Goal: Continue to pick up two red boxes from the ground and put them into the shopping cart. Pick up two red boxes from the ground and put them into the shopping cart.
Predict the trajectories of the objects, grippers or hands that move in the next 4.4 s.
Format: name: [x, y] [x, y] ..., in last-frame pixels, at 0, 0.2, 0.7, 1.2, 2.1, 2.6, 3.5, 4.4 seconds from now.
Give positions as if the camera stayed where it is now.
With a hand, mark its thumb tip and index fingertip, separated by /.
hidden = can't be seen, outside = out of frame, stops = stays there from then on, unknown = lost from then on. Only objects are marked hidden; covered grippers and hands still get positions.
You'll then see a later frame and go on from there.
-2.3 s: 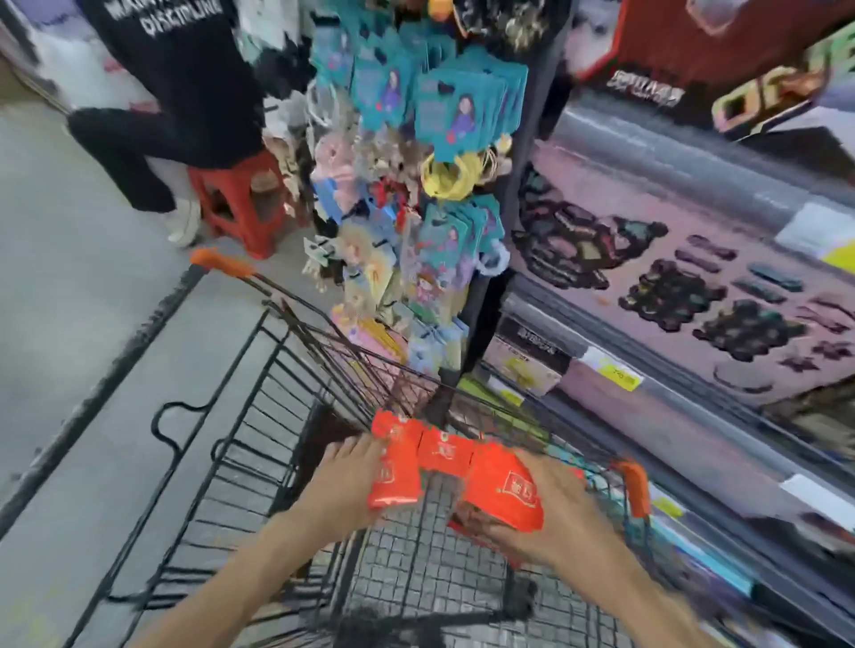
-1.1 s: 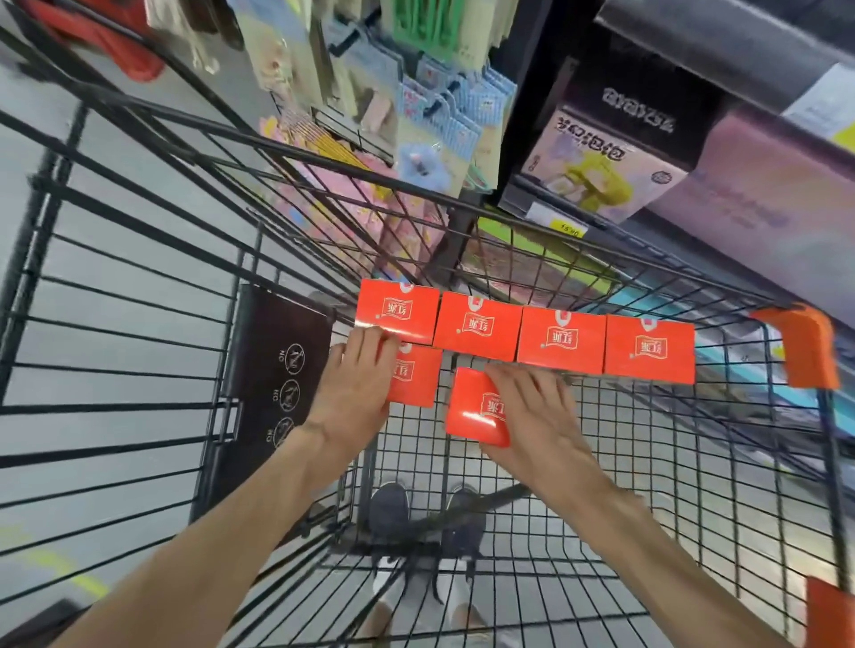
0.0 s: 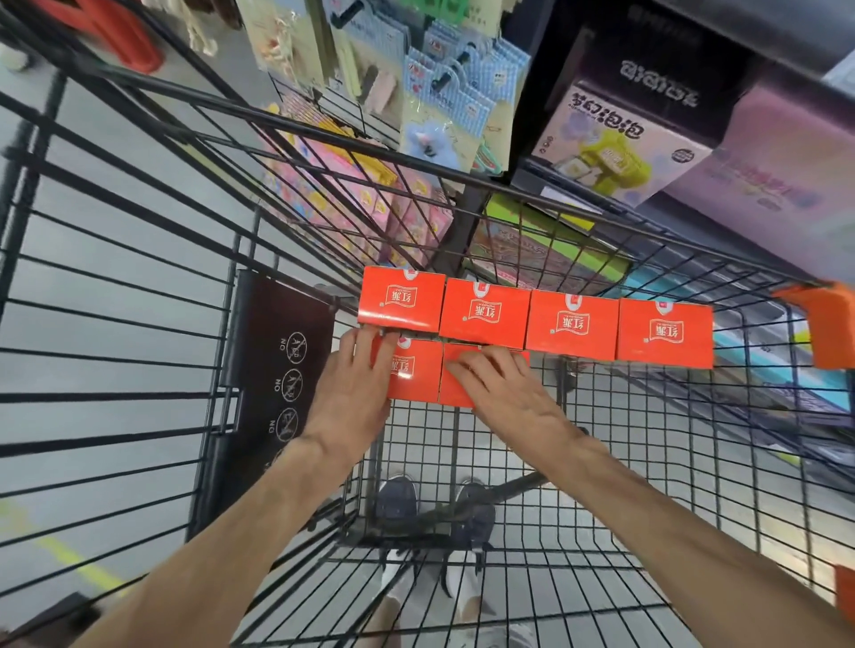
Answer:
red box: [473, 375] [476, 380] [558, 452] hidden hidden hidden hidden hidden
left hand: [384, 402]/[390, 331] [399, 413]/[398, 338] [578, 469]/[585, 345] unknown
right hand: [505, 418]/[459, 361] [472, 427]/[459, 367] [774, 507]/[774, 406] unknown

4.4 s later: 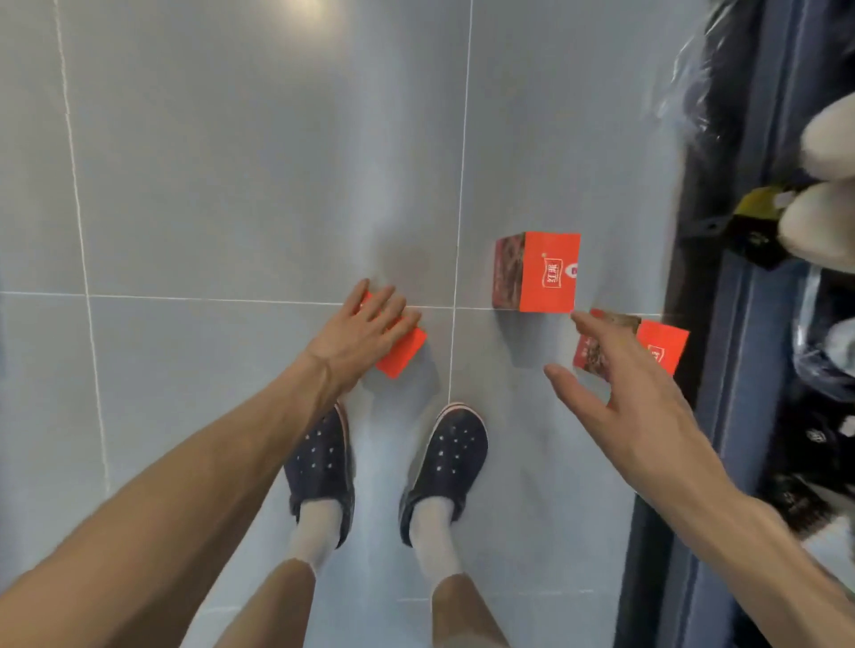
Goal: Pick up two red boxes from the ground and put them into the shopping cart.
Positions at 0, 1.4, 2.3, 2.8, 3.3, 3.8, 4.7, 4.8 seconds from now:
red box: [398, 347] [133, 252] hidden hidden hidden hidden hidden hidden
red box: [537, 271] [574, 77] hidden hidden hidden hidden hidden hidden
left hand: [377, 332]/[410, 308] [71, 367]/[34, 151] unknown
right hand: [554, 367]/[575, 313] [544, 84]/outside unknown

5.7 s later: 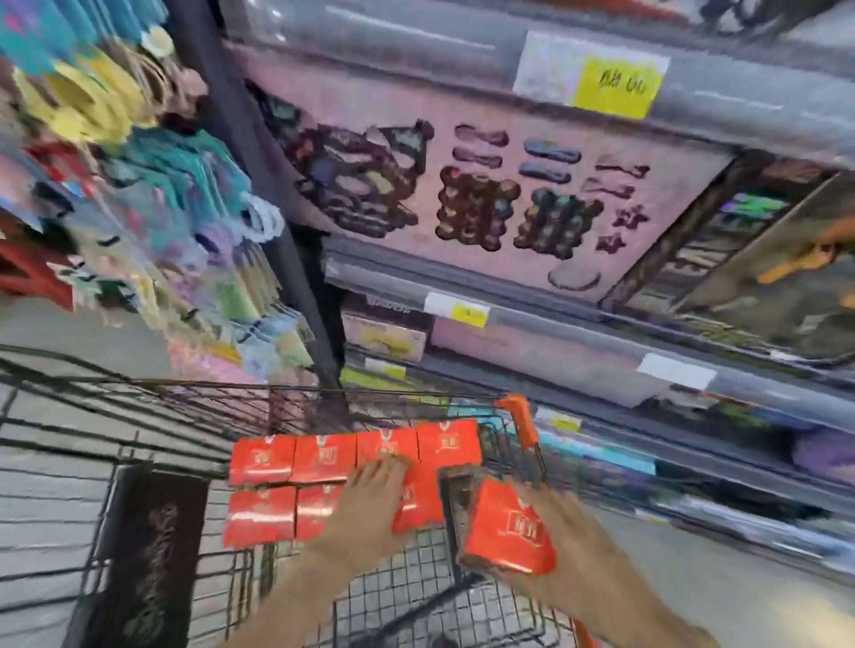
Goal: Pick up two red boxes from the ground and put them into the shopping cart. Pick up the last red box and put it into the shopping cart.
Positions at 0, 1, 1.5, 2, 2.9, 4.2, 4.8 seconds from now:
red box: [414, 497] [396, 502] stops
red box: [501, 526] [450, 492] [458, 499] stops
left hand: [420, 531]/[407, 464] [374, 521]/[377, 472] [385, 528]/[392, 479] [693, 572]/[710, 464] unknown
right hand: [493, 587]/[503, 483] [458, 534]/[446, 465] [454, 525]/[457, 467] outside unknown

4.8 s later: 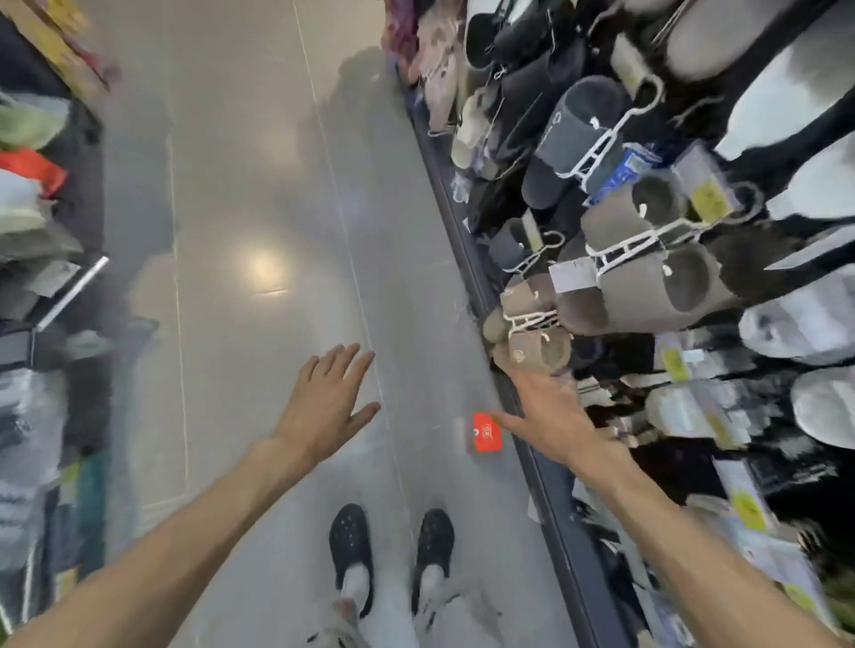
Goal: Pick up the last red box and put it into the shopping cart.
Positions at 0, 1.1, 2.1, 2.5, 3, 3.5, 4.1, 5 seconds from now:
red box: [486, 432] [473, 419] [91, 200] hidden hidden hidden hidden hidden
left hand: [378, 397]/[368, 348] [366, 443]/[357, 423] outside unknown
right hand: [490, 410]/[506, 360] [457, 422]/[485, 396] [4, 218]/outside unknown

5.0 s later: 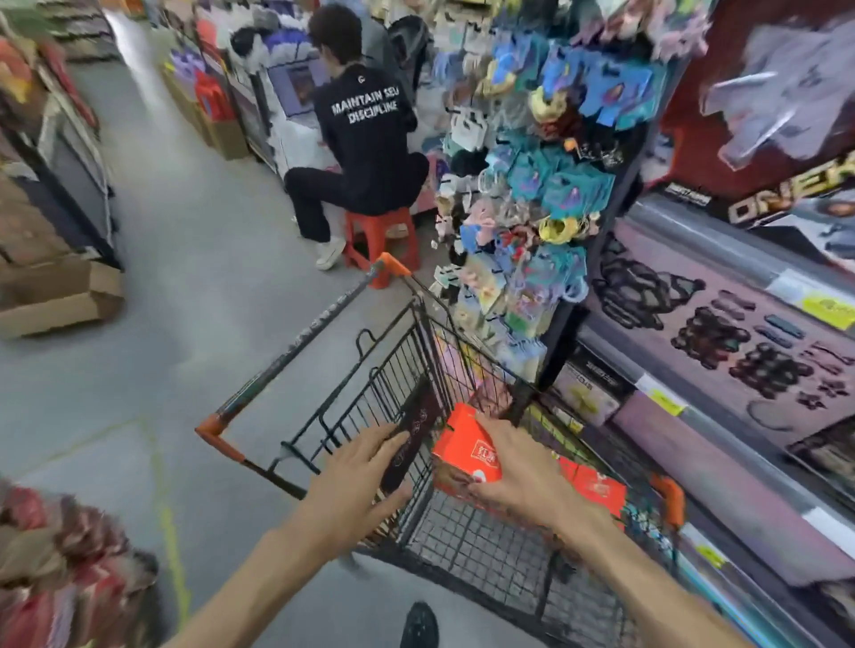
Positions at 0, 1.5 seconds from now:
red box: [468, 456] [439, 475]
left hand: [413, 482]/[407, 426] [418, 464]/[424, 428]
right hand: [464, 485]/[479, 410] [435, 497]/[443, 461]

